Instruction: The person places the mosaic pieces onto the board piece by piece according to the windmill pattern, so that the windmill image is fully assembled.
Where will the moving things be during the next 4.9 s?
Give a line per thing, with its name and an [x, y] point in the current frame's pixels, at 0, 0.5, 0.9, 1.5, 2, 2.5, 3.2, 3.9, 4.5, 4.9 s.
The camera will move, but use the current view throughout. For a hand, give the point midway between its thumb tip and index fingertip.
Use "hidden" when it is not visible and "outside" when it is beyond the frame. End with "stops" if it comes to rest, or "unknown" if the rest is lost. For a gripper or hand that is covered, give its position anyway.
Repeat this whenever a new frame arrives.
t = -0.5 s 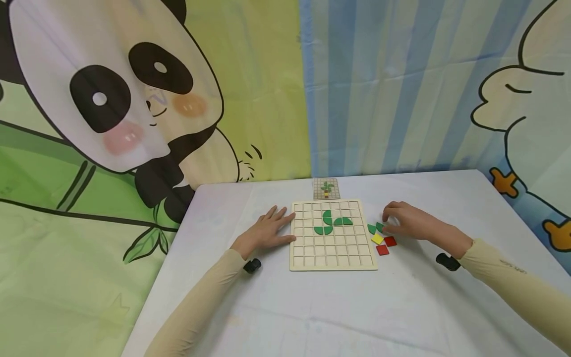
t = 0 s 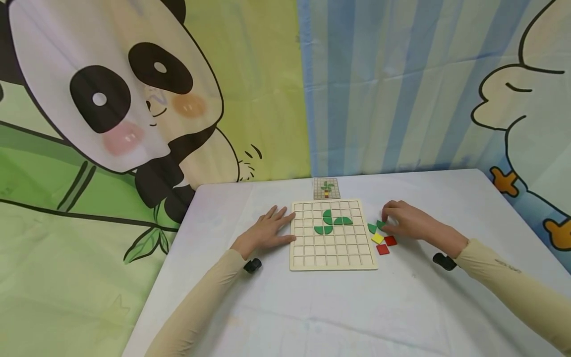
green quarter-circle tile: [380, 224] [380, 222] [386, 216] [386, 217] [380, 216] [350, 229] [341, 228] stops
right hand: [382, 230] [380, 225] [383, 220] [383, 222] [378, 221] [346, 232] [339, 231] [337, 232] [372, 227] [374, 227]

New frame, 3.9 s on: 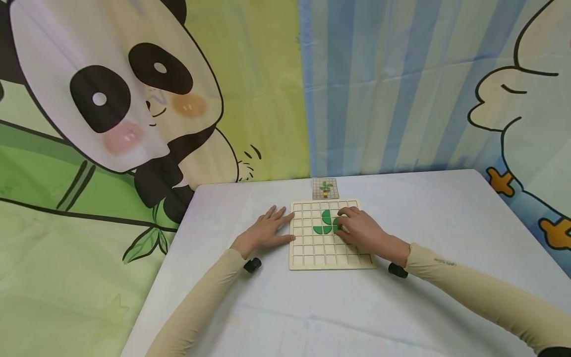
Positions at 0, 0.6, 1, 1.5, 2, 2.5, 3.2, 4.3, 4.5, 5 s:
green quarter-circle tile: [371, 228] [371, 228] [371, 219] [369, 216] [374, 215] [379, 215] [381, 216] [339, 236] stops
right hand: [336, 232] [371, 227] [373, 227] [372, 218] [373, 220] [378, 217] [377, 221] [335, 240] [335, 240] [351, 231]

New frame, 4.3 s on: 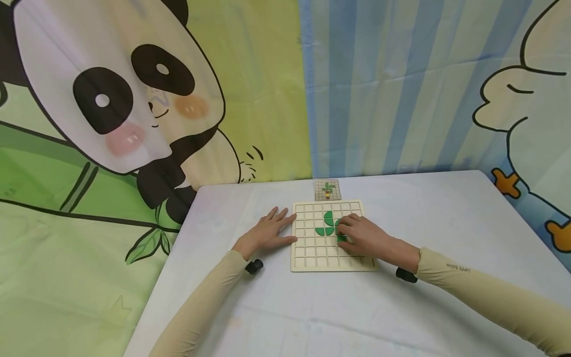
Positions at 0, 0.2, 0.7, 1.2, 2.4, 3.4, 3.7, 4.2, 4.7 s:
red square tile: hidden hidden hidden [392, 241] [353, 233] [329, 240] stops
right hand: [337, 241] [337, 242] [353, 232] [391, 246] [352, 237] [325, 243] [325, 243] [325, 243] [350, 233]

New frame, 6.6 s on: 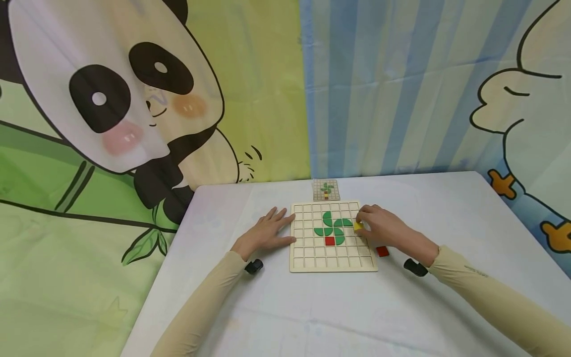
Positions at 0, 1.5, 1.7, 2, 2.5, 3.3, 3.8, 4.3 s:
yellow square tile: [358, 226] [331, 251] stops
red square tile: [383, 251] [383, 251] [383, 251] hidden hidden [382, 248] [364, 252] [335, 263]
right hand: [355, 231] [328, 253] [329, 254] [334, 254] [371, 246] [385, 254] [365, 257] [337, 267]

